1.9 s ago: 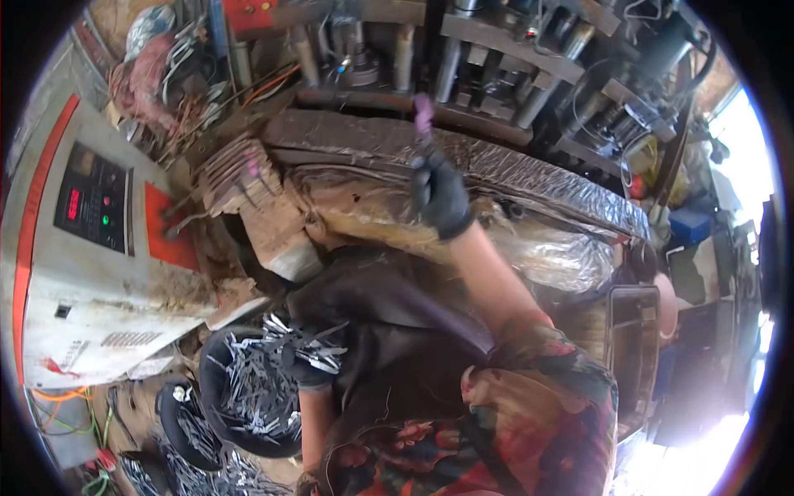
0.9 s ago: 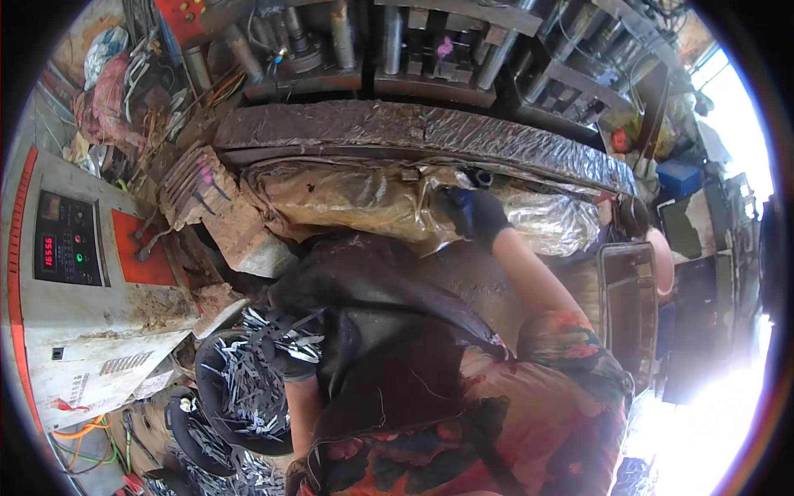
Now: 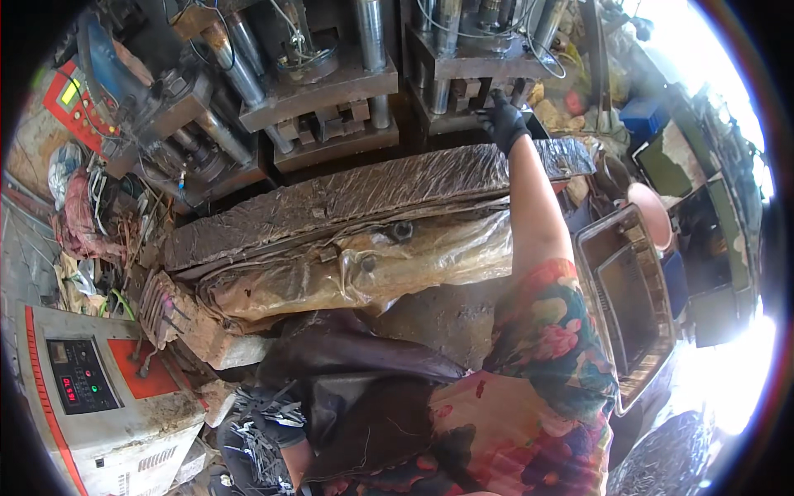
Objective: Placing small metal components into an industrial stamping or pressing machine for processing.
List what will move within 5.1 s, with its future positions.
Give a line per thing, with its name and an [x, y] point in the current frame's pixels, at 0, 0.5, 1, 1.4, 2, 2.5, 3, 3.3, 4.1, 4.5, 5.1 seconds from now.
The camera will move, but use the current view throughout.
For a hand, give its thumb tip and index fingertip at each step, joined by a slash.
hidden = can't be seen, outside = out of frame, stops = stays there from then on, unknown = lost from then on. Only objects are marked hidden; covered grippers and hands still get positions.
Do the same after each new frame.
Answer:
bunch of flat metal blanks: [273, 410] [279, 410] [272, 406] [265, 420] [262, 424] [261, 425] [263, 423] [267, 419] [274, 409] stops
flat metal plier blank: [493, 97] [524, 124] hidden hidden hidden hidden hidden hidden hidden hidden hidden
flat metal plier blank: [171, 308] [171, 308] [171, 308] [171, 308] [171, 308] [171, 308] [171, 308] [172, 310] [481, 89] [487, 86] [490, 87]
flat metal plier blank: hidden hidden hidden [207, 374] [179, 350] [176, 350] [160, 337] stops
left hand: [251, 411]/[248, 388] [273, 397]/[275, 378] [259, 412]/[250, 385] [253, 426]/[244, 400] [255, 431]/[250, 406] [254, 433]/[249, 408] [256, 429]/[246, 405] [257, 424]/[248, 396] [257, 411]/[251, 389] [255, 410]/[248, 387] [257, 416]/[244, 389]
right hand: [496, 90]/[482, 96] [536, 137]/[536, 149] [284, 377]/[272, 373] [241, 363]/[250, 377] [202, 347]/[207, 359] [201, 348]/[204, 359] [195, 332]/[206, 352] [189, 293]/[202, 317] [484, 100]/[468, 107] [492, 95]/[484, 96] [513, 211]/[514, 229]

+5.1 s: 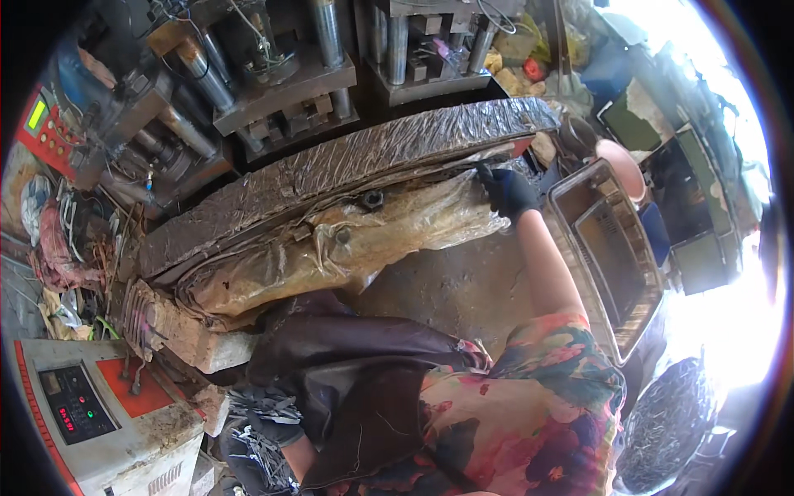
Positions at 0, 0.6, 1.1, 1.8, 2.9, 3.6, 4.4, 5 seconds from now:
bunch of flat metal blanks: [267, 405] [271, 408] [270, 408] [268, 399] [296, 398] [281, 411] stops
flat metal plier blank: hidden hidden hidden hidden hidden [191, 335] [162, 318] [159, 319]
left hand: [254, 415]/[237, 389] [251, 414]/[247, 393] [254, 417]/[246, 395] [254, 406]/[248, 379] [297, 397]/[289, 371] [278, 412]/[265, 383] stops
right hand: [482, 171]/[486, 189] [347, 141]/[335, 157] [289, 89]/[274, 91] [317, 267]/[308, 276] [253, 400]/[264, 373] [226, 310]/[222, 313] [182, 305]/[183, 315] [164, 312]/[165, 330]

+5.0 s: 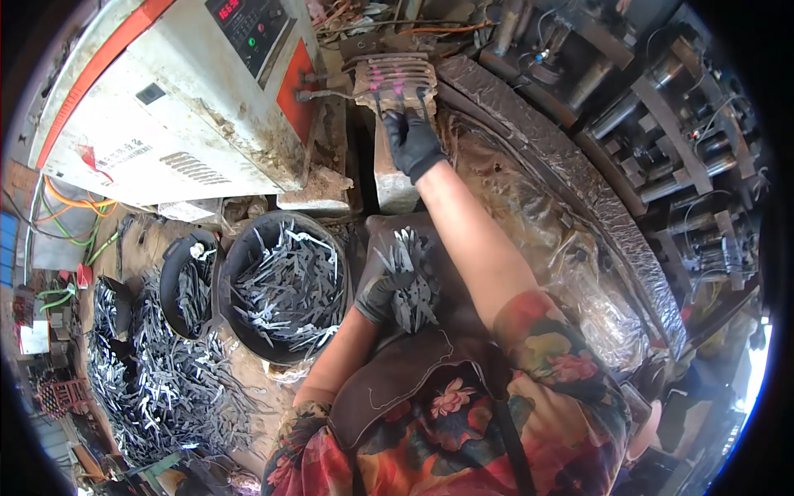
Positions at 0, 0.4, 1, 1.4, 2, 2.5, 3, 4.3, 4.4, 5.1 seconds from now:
flat metal plier blank: hidden hidden hidden hidden hidden [692, 251] [686, 284] hidden hidden hidden
flat metal plier blank: [401, 97] [540, 146] [634, 153] [638, 154] [638, 154] hidden hidden hidden hidden hidden
left hand: [413, 280]/[421, 244] [403, 283]/[417, 250] [409, 279]/[421, 253] [404, 277]/[420, 258] [409, 270]/[422, 260] [415, 262]/[424, 252] [426, 269]/[431, 256] [416, 274]/[426, 242] [418, 272]/[427, 244] [429, 278]/[444, 257]
right hand: [413, 104]/[394, 110] [536, 187]/[526, 184] [629, 157]/[621, 154] [607, 223]/[594, 221] [614, 257]/[601, 255] [702, 258]/[697, 254] [677, 300]/[674, 301] [426, 147]/[423, 156] [440, 169]/[433, 180] [428, 233]/[424, 236]

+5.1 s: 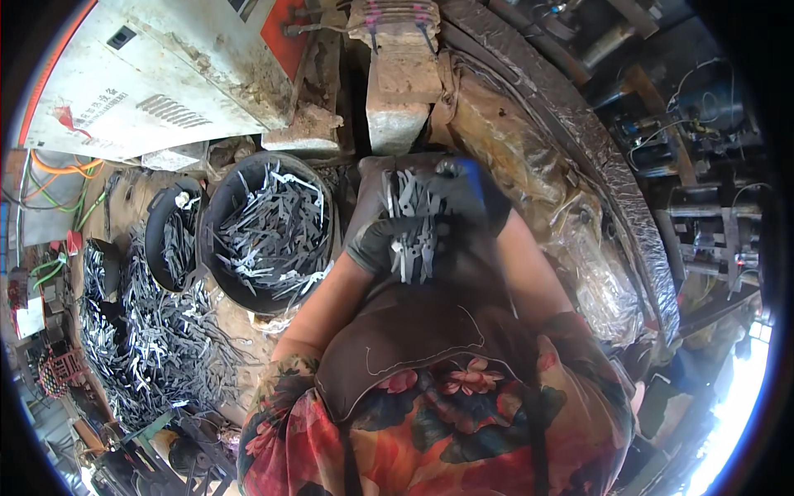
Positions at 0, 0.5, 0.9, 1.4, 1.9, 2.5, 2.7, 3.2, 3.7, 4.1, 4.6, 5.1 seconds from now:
bunch of flat metal blanks: [413, 223] [405, 233] [380, 201] [372, 198] [369, 198] [359, 204] [359, 202] [359, 194] [370, 196] [381, 200] [362, 192] [408, 215]
flat metal plier blank: [372, 30] [372, 30] [372, 30] [372, 30] [372, 30] [618, 166] [693, 242] [694, 245] [699, 248] [699, 248] hidden hidden
flat metal plier blank: hidden hidden hidden [404, 55] [400, 37] stops
left hand: [421, 222]/[438, 202] [412, 226]/[424, 204] [385, 193]/[396, 178] [380, 194]/[383, 175] [375, 195]/[383, 178] [359, 189]/[370, 187] [358, 184]/[366, 170] [365, 176]/[373, 166] [370, 179]/[382, 168] [380, 183]/[392, 179] [379, 169]/[389, 168] [407, 208]/[418, 204]
right hand: [422, 174]/[417, 178] [399, 171]/[400, 159] [414, 209]/[415, 205] [414, 84]/[399, 97] [400, 54]/[381, 73] [598, 198]/[589, 193] [676, 244]/[669, 231] [684, 250]/[682, 245] [630, 300]/[618, 310] [647, 139]/[638, 130] [652, 339]/[652, 331] [530, 205]/[533, 188]

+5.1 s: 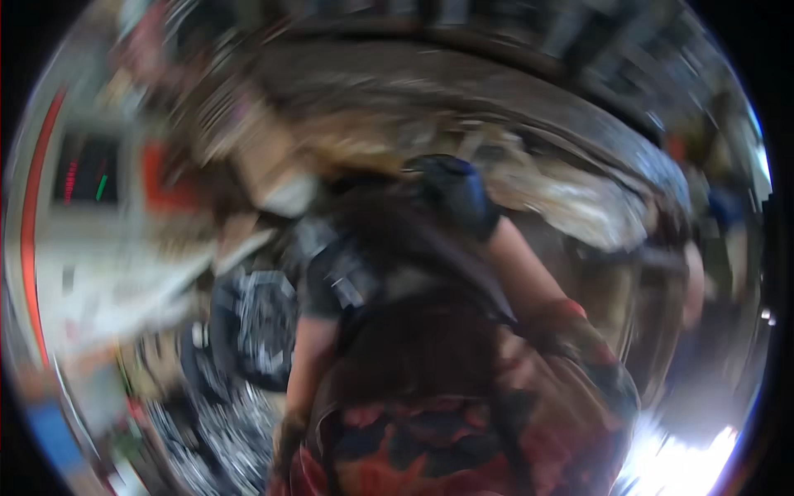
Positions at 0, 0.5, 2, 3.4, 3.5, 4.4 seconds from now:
bunch of flat metal blanks: [330, 263] [355, 275] [306, 271] stops
flat metal plier blank: [245, 113] [245, 113] [245, 113] [496, 5] [502, 7] [506, 8]
flat metal plier blank: hidden hidden [226, 158] [214, 146] stops
left hand: [324, 259]/[333, 249] [363, 270]/[375, 253] [311, 262]/[310, 250] [304, 262]/[307, 252] [306, 261]/[308, 250] [327, 262]/[335, 245]
right hand: [417, 186]/[406, 170] [348, 237]/[348, 231] [250, 164]/[243, 176] [491, 14]/[472, 19] [497, 12]/[477, 17] [510, 149]/[507, 155]

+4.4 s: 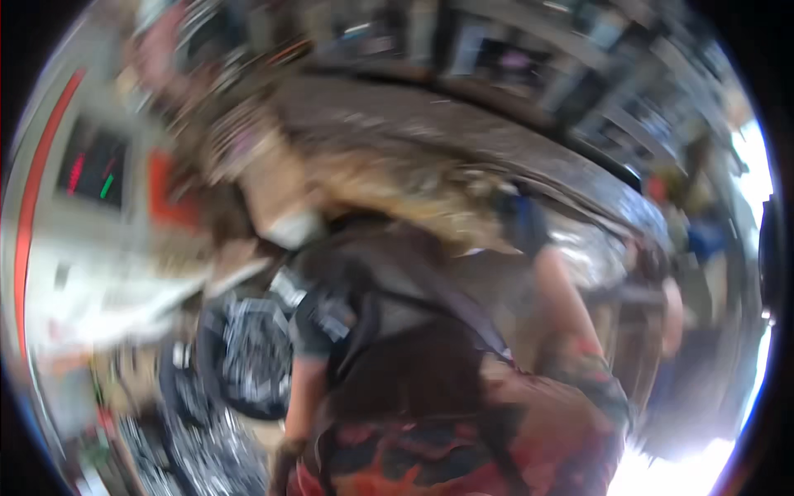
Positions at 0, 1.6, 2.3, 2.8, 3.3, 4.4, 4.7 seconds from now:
bunch of flat metal blanks: [313, 308] [329, 286] [335, 303] [316, 308] [313, 307] [309, 315] [311, 308]
flat metal plier blank: [246, 157] [246, 157] [246, 157] [246, 157] [246, 157] [401, 141] [621, 132]
flat metal plier blank: hidden hidden [363, 267] [304, 202] [276, 160] [253, 152] [247, 150]
left hand: [328, 298]/[336, 282] [325, 277]/[336, 268] [343, 294]/[336, 274] [322, 298]/[322, 288] [318, 298]/[319, 288] [313, 303]/[317, 297] [307, 294]/[314, 289]
right hand: [505, 199]/[502, 204] [605, 189]/[602, 195] [353, 217]/[348, 227] [332, 215]/[328, 228] [299, 175]/[289, 186] [431, 185]/[419, 191] [610, 141]/[598, 137]

